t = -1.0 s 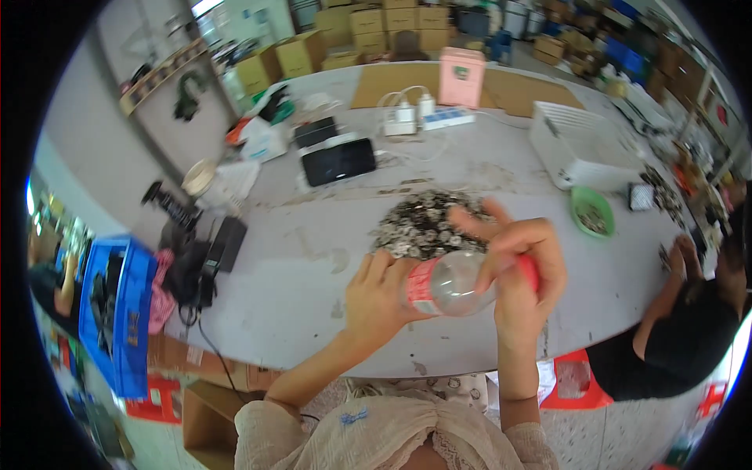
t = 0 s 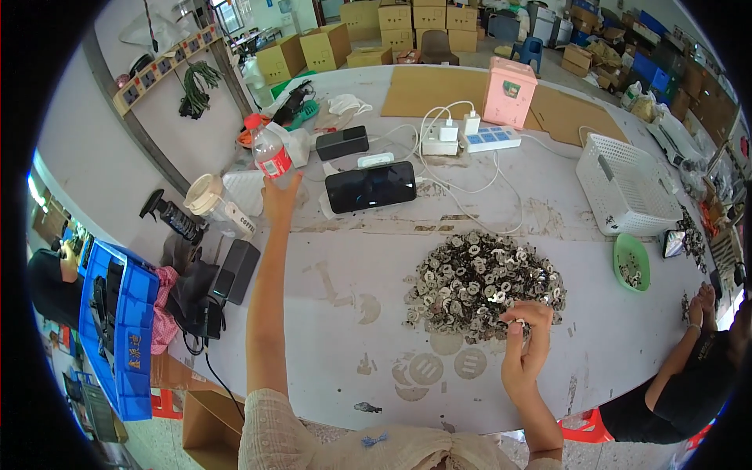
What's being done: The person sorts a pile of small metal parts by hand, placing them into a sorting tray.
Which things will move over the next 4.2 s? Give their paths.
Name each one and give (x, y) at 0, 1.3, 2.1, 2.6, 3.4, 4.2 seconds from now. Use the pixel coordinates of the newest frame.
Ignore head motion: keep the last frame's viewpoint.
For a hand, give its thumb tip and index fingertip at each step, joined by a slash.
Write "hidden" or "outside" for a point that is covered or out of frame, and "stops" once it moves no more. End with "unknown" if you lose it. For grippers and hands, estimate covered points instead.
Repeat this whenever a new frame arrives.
clear plastic bottle with red cap and label: (270, 153) (252, 190) stops
crumpled white tissue: hidden hidden hidden (286, 268) (317, 223) (315, 230)
left hand: (301, 175)/(269, 177) outside outside (294, 271)/(290, 259) (314, 233)/(307, 205) (371, 222)/(368, 204)
right hand: (513, 321)/(510, 315) (503, 306)/(497, 303) (491, 310)/(485, 307) (485, 316)/(481, 312) unknown

